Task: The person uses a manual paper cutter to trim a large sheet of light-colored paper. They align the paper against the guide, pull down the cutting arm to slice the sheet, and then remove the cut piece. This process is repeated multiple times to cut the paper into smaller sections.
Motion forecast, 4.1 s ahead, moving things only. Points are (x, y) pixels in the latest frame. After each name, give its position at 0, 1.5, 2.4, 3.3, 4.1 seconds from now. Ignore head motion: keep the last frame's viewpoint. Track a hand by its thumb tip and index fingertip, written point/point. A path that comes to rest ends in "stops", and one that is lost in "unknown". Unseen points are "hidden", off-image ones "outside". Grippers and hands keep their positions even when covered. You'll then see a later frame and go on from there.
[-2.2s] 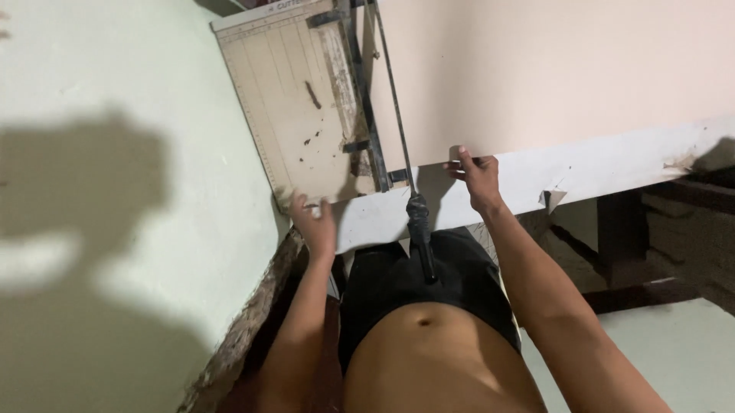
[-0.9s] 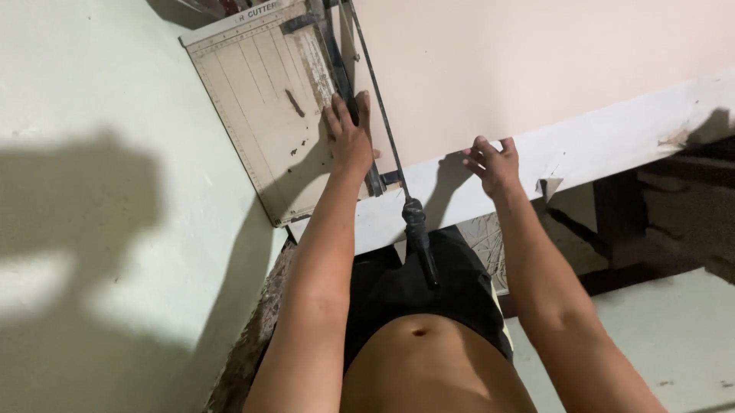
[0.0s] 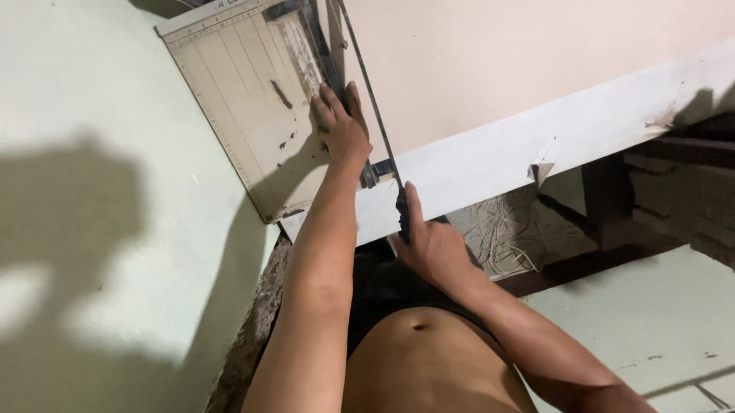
large beige paper sheet: (534, 57) (521, 51) (546, 42) (543, 42) (539, 40)
paper cutter blade arm with black handle: (392, 158) (398, 165) (381, 133) (395, 157) (382, 131)
left hand: (367, 145)/(348, 84) (370, 151)/(346, 82) (366, 147)/(347, 86) (343, 133)/(334, 93) (363, 147)/(348, 85)
right hand: (399, 237)/(411, 181) (446, 137)/(443, 156) (403, 211)/(408, 176) (451, 148)/(456, 151) (402, 216)/(407, 179)

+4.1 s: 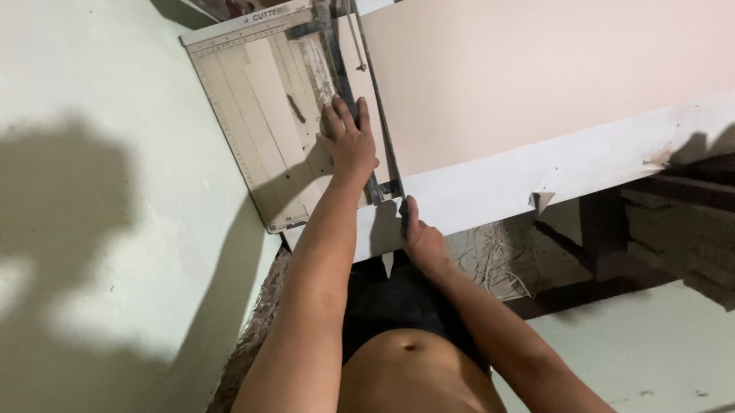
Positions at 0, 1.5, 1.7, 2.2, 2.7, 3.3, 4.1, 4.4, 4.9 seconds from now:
large beige paper sheet: (546, 75) (546, 62) (551, 59) (551, 59) (554, 82) (560, 66) (560, 66) (561, 62) (556, 79)
paper cutter blade arm with black handle: (390, 149) (403, 174) stops
cut paper strip: hidden hidden hidden hidden hidden hidden (365, 111) (295, 109) hidden
left hand: (371, 162)/(361, 102) (375, 164)/(359, 108) (373, 163)/(360, 105) (378, 168)/(376, 128) (315, 168)/(325, 156) (375, 164)/(358, 103) (399, 176)/(393, 184) (344, 191)/(346, 189) (334, 175)/(334, 156)
right hand: (404, 232)/(412, 196) (452, 156)/(453, 164) (417, 216)/(429, 171) (429, 242)/(434, 198) (478, 171)/(485, 166) (428, 187)/(437, 170) (446, 151)/(421, 152) (394, 136)/(384, 134) (494, 153)/(497, 156)

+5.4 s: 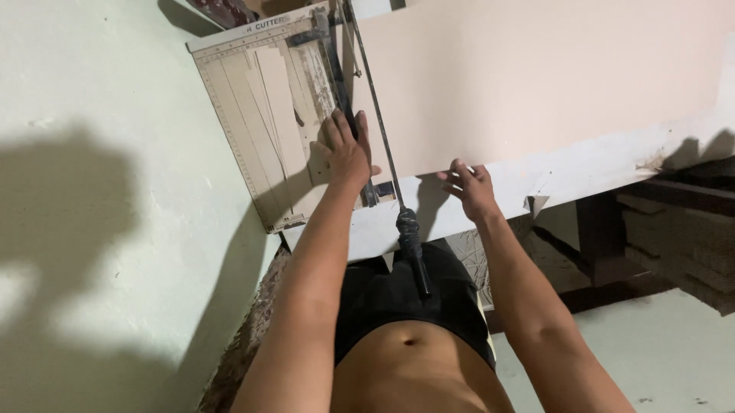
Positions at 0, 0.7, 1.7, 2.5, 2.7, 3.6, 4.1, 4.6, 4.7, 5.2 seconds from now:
large beige paper sheet: (540, 80) (542, 77) (535, 82) (530, 75) (530, 75) (530, 75) (530, 75) (535, 77) (533, 80) (514, 78)
paper cutter blade arm with black handle: (396, 178) (388, 151) (397, 177) (392, 158) (399, 175) (399, 175) (388, 141) (400, 175) stops
cut paper strip: hidden hidden hidden (359, 85) (366, 108) (281, 106) (281, 106) hidden hidden hidden
cut paper strip: hidden hidden hidden hidden hidden hidden (360, 83) (324, 105) (287, 107) (280, 107)
left hand: (379, 170)/(360, 114) (372, 166)/(361, 111) (373, 156)/(360, 107) (371, 165)/(361, 105) (379, 164)/(384, 150) (371, 163)/(357, 109) (370, 163)/(361, 105) (352, 197)/(350, 201) (328, 188)/(326, 186) (375, 163)/(359, 104)
right hand: (457, 159)/(456, 162) (399, 241)/(413, 200) (453, 161)/(453, 162) (396, 238)/(411, 200) (427, 201)/(422, 199) (429, 169)/(434, 187) (401, 235)/(410, 196) (491, 137)/(492, 155) (485, 151)/(487, 160) (451, 157)/(444, 167)

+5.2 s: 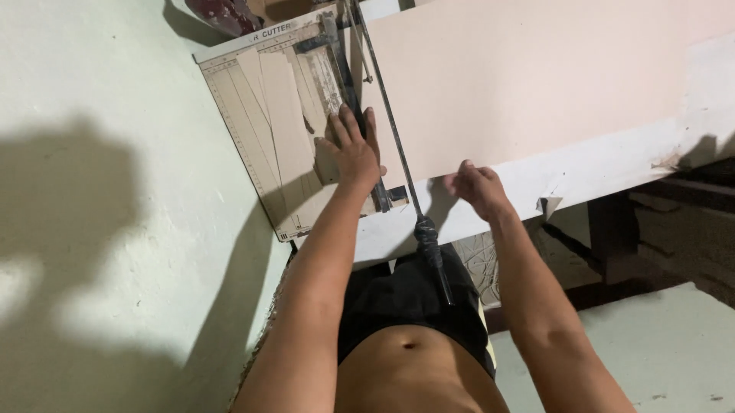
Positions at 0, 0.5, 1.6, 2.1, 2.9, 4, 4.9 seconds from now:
large beige paper sheet: (526, 83) (533, 78) (510, 86) (521, 85) (523, 84) (515, 85) (515, 85)
paper cutter blade arm with black handle: (410, 184) (397, 149) (409, 182) (406, 165) (409, 182) (401, 157) (411, 182)
cut paper strip: hidden hidden hidden (370, 89) (317, 127) hidden hidden
cut paper strip: hidden hidden hidden hidden hidden (370, 91) (372, 118)
left hand: (384, 171)/(367, 111) (380, 170)/(369, 111) (391, 165)/(373, 108) (386, 168)/(369, 111) (351, 198)/(349, 202) (386, 169)/(371, 111) (390, 185)/(393, 185)
right hand: (461, 163)/(454, 172) (410, 231)/(419, 200) (470, 166)/(474, 161) (409, 243)/(429, 203) (494, 146)/(502, 156) (415, 231)/(426, 203) (509, 156)/(521, 164)

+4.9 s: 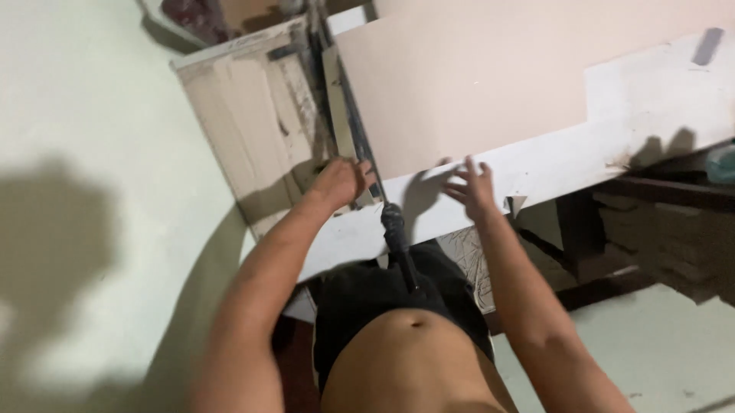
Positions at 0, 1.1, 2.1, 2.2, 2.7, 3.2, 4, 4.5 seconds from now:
large beige paper sheet: (471, 86) (591, 153) (475, 113) (467, 109) (453, 93) (460, 91) (460, 91) (441, 91)
cut paper strip: hidden hidden hidden hidden hidden (345, 100) (298, 134) (251, 121)
left hand: (360, 183)/(363, 184) (278, 132)/(235, 125) (316, 189)/(297, 162) (330, 183)/(316, 151) (359, 156)/(336, 107) (355, 160)/(338, 108) (325, 198)/(322, 203) (356, 164)/(336, 110)
right hand: (469, 154)/(483, 163) (661, 69)/(661, 70) (451, 176)/(458, 182) (443, 173)/(448, 176) (427, 156)/(425, 173) (380, 243)/(401, 198) (453, 148)/(472, 156) (427, 156)/(428, 162)

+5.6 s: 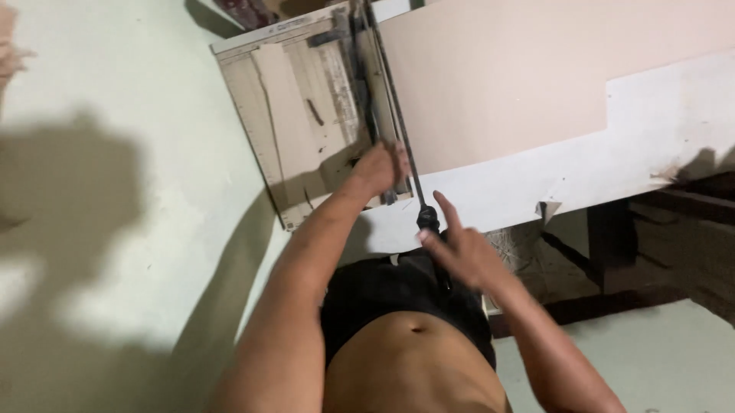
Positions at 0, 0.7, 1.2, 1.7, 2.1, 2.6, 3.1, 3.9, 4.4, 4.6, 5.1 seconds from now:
large beige paper sheet: (500, 86) (497, 94) (483, 94) (488, 90) (488, 90) (488, 90) (475, 101) (476, 90) (476, 90) (471, 90) (476, 82)
paper cutter blade arm with black handle: (415, 174) (413, 178) (413, 178) (403, 153) (400, 147) (412, 178) (412, 178) (404, 160) (418, 174) stops
cut paper strip: (387, 115) (287, 111) hidden hidden hidden hidden hidden hidden hidden hidden hidden
cut paper strip: hidden hidden hidden (375, 87) (375, 87) (365, 124) hidden hidden hidden hidden hidden
cut paper strip: hidden hidden hidden hidden hidden hidden hidden (376, 101) (387, 110) (368, 141) (288, 106)
left hand: (382, 142)/(389, 138) (321, 159)/(272, 139) (395, 150)/(372, 96) (386, 158)/(373, 101) (387, 159)/(373, 102) (386, 191)/(383, 191) (392, 161)/(379, 107) (392, 167)/(378, 107) (393, 179)/(395, 162) (389, 192)/(387, 197) (314, 159)/(316, 154)
right hand: (418, 237)/(435, 198) (481, 167)/(489, 173) (458, 162)/(457, 164) (417, 241)/(427, 202) (419, 233)/(423, 199) (484, 158)/(494, 168) (464, 168)/(464, 164) (414, 230)/(425, 205) (429, 217)/(433, 206) (421, 181)/(418, 152) (459, 162)/(462, 169)

